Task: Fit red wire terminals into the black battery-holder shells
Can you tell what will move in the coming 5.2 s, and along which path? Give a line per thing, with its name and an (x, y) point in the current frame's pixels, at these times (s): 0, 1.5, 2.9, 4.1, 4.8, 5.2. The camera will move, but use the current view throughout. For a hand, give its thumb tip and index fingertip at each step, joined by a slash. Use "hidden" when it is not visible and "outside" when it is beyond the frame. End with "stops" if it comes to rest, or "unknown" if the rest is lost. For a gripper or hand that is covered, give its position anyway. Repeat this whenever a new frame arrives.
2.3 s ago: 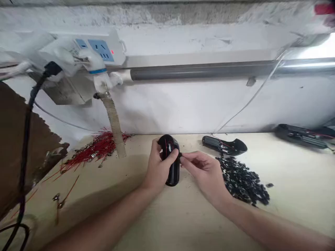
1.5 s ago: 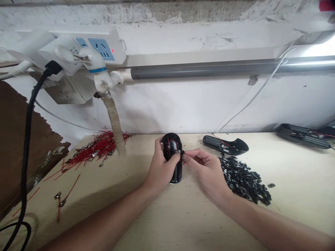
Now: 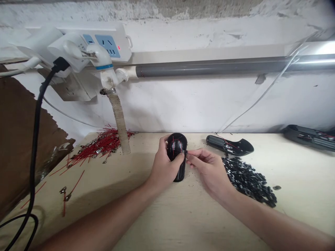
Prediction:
left hand: (181, 152)/(174, 138) (182, 152)/(176, 139) (191, 166)/(184, 146) (191, 169)/(183, 150) (190, 169)/(184, 151) (192, 171)/(186, 150)
right hand: (184, 154)/(186, 155) (185, 155)/(186, 155) (188, 163)/(184, 146) (186, 160)/(181, 139) (185, 158)/(183, 141) (185, 159)/(183, 142)

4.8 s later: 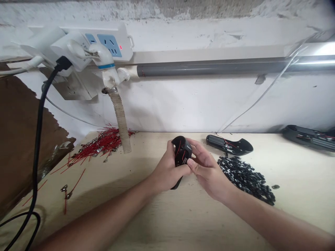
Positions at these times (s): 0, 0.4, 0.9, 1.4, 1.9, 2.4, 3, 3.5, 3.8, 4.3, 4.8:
left hand: (190, 168)/(184, 150) (192, 170)/(186, 149) (201, 164)/(188, 146) (200, 162)/(188, 149) (183, 150)/(178, 138) (180, 154)/(181, 142) (185, 155)/(184, 143) (184, 158)/(185, 144) (181, 153)/(181, 143) (185, 159)/(177, 143) (186, 162)/(174, 145)
right hand: (185, 158)/(183, 141) (186, 158)/(184, 141) (185, 160)/(183, 137) (185, 159)/(186, 139) (187, 151)/(183, 138) (184, 160)/(181, 142) (185, 163)/(188, 147) (186, 164)/(188, 148) (187, 163)/(184, 142) (183, 167)/(180, 142) (180, 173)/(180, 140)

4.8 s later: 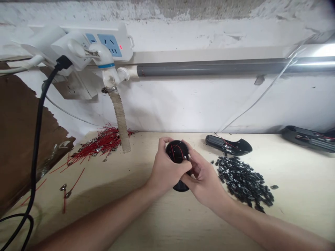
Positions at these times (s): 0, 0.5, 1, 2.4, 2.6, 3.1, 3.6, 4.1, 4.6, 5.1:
black battery-holder shell: (179, 164) (180, 164) (179, 160) (141, 165) stops
black battery-holder shell: (229, 146) (229, 146) (229, 146) (227, 145) (225, 140) (198, 167) (179, 152) (178, 152) (177, 154) (177, 155)
small black plastic switch cap: hidden hidden hidden (212, 162) (212, 162) (212, 162) (212, 162) (208, 157) (187, 141) (186, 149)
left hand: (186, 162)/(173, 144) (181, 154)/(177, 144) (175, 143)/(168, 138) (189, 164)/(185, 173) (189, 160)/(186, 172) (207, 171)/(205, 161) (189, 155)/(177, 144) (186, 156)/(176, 143) (184, 155)/(178, 144) (185, 148)/(178, 146)
right hand: (179, 173)/(180, 140) (175, 167)/(179, 142) (182, 158)/(183, 144) (235, 144)/(238, 148) (233, 138)/(230, 139) (205, 142)/(201, 144) (212, 156)/(206, 154) (212, 156)/(210, 159) (186, 143)/(186, 142) (187, 151)/(185, 147)

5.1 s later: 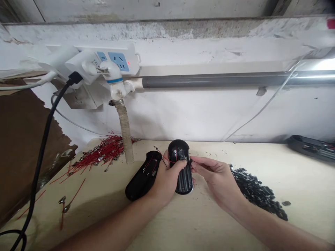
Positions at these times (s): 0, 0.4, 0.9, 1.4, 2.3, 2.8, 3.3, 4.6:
black battery-holder shell: (181, 167) (182, 168) (182, 168) (180, 169) (184, 174) (184, 174) (187, 177) (187, 176)
left hand: (189, 159)/(182, 156) (189, 161)/(183, 158) (189, 162)/(182, 159) (190, 163)/(180, 158) (200, 182)/(195, 159) (201, 181)/(195, 159) (203, 187)/(199, 165) (211, 183)/(198, 160)
right hand: (192, 162)/(189, 157) (192, 162)/(191, 158) (192, 163)/(190, 159) (191, 166)/(193, 162) (194, 177)/(190, 157) (192, 173)/(189, 153) (192, 178)/(186, 150) (192, 176)/(187, 147)

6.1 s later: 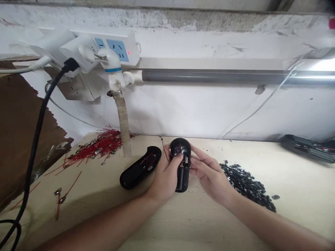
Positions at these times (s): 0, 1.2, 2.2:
black battery-holder shell: (181, 165) (188, 169) (171, 165)
left hand: (182, 151)/(181, 146) (184, 157)/(186, 152) (219, 247)/(211, 250)
right hand: (190, 158)/(183, 142) (191, 170)/(192, 155) (181, 164)/(184, 153)

